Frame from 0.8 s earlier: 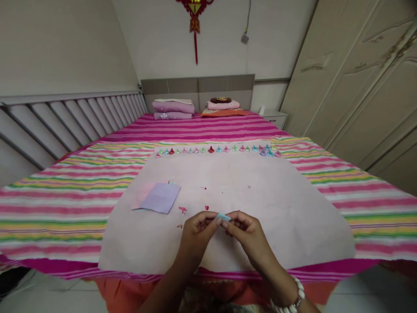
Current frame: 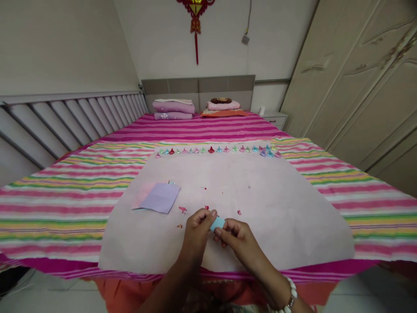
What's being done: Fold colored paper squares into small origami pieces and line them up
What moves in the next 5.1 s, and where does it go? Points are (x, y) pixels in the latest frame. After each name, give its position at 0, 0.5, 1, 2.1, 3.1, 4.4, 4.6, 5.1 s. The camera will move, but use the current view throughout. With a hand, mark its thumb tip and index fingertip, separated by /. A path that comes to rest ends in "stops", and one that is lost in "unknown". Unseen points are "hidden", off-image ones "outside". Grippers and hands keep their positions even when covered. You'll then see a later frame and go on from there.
left hand: (217, 209)/(214, 226) (219, 221)/(216, 220) (221, 225)/(217, 221) (223, 226)/(217, 225) (219, 228)/(221, 218) (219, 228)/(223, 229) (221, 227)/(216, 233) (216, 217)/(216, 226)
right hand: (214, 228)/(219, 239) (218, 226)/(222, 233) (222, 226)/(225, 220) (224, 226)/(224, 226) (223, 223)/(228, 223) (220, 224)/(226, 229) (222, 225)/(229, 231) (223, 218)/(225, 214)

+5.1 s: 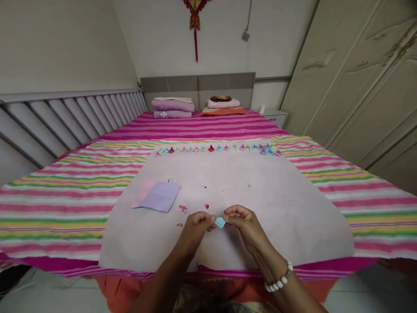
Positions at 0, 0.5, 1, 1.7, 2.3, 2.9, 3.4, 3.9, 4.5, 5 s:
light blue origami piece: (220, 223) (223, 212) (223, 203) (219, 197) stops
left hand: (217, 215)/(216, 225) (220, 215)/(224, 213) (220, 203)/(222, 203) (217, 200)/(219, 200) (214, 197)/(214, 198) (217, 199)/(219, 200) (214, 200)/(219, 199) (215, 198)/(219, 195) (215, 198)/(220, 197) (214, 201)/(220, 199)
right hand: (223, 217)/(226, 213) (224, 211)/(227, 208) (224, 200)/(226, 203) (222, 199)/(220, 201) (224, 199)/(223, 200) (222, 199)/(221, 199) (226, 200)/(222, 200) stops

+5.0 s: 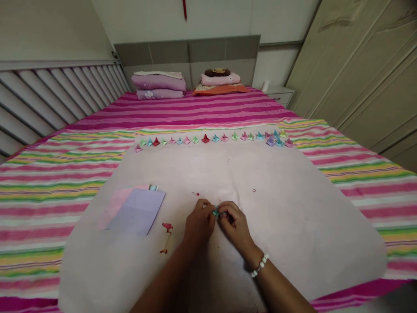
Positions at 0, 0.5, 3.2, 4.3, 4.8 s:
light blue origami piece: (216, 213) (217, 214) (260, 142) stops
lavender paper square: (138, 211) (138, 211) (138, 211) (138, 211) (131, 203)
right hand: (223, 216)/(218, 215) (221, 215)/(217, 216) (260, 147)/(261, 145) (204, 244)/(201, 239) (204, 245)/(201, 240)

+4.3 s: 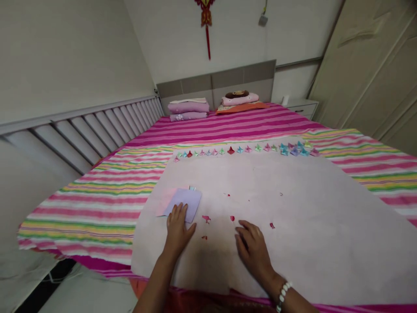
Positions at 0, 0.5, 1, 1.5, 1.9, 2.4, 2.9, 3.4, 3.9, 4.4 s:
lavender paper square: (184, 204) (182, 195) (210, 212) (232, 231) (244, 250) (242, 247) (243, 246) (247, 229) (243, 229) (244, 232)
left hand: (192, 221)/(187, 205) (177, 207)/(181, 203) (192, 210)/(197, 203) (218, 221)/(222, 216) (235, 231)/(235, 222) (242, 236)/(243, 231) (246, 242)/(250, 240) (225, 222)/(238, 235) (238, 232)/(245, 227) (239, 236)/(247, 231)
right hand: (239, 235)/(236, 229) (239, 236)/(236, 231) (243, 228)/(235, 229) (253, 241)/(258, 212) (250, 246)/(247, 243) (254, 246)/(251, 246) (264, 235)/(253, 237) (266, 239)/(261, 238) (261, 248)/(255, 239) (262, 250)/(257, 237)

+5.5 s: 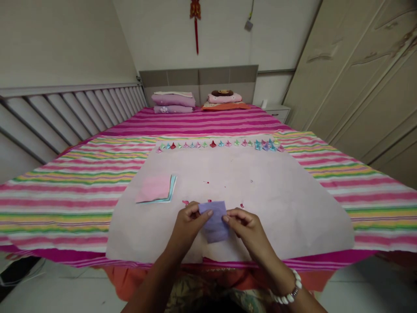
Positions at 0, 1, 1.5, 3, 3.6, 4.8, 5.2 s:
lavender paper square: (214, 221) (219, 203) (218, 214) (218, 219) (226, 226) (217, 219) (219, 219)
left hand: (214, 212)/(213, 213) (215, 217)/(209, 214) (221, 219)/(221, 214) (219, 215)/(212, 225) (224, 217)/(220, 225) (217, 214)/(219, 207) (212, 214)/(217, 206)
right hand: (223, 217)/(223, 218) (228, 214)/(236, 197) (229, 211)/(231, 195) (226, 214)/(226, 223) (228, 214)/(231, 222) (223, 207)/(214, 211) (218, 212)/(215, 207)

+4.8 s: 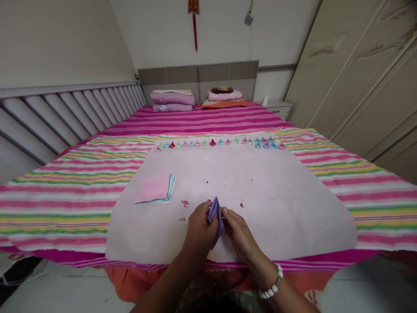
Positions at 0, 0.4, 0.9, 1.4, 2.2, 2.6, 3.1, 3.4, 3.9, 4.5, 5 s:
lavender paper square: (216, 220) (218, 220) (218, 219) (218, 219) (219, 213) (216, 215) (216, 213) stops
left hand: (215, 214)/(218, 208) (211, 215)/(216, 206) (210, 214)/(216, 210) (210, 215)/(218, 206) (217, 215)/(218, 216) (216, 208)/(215, 219) (209, 200)/(214, 218) (218, 210)/(220, 214) (220, 223)/(210, 193) (216, 222)/(218, 216) (215, 223)/(221, 211)
right hand: (221, 208)/(213, 212) (216, 213)/(213, 208) (219, 217)/(221, 204) (225, 216)/(217, 206) unknown

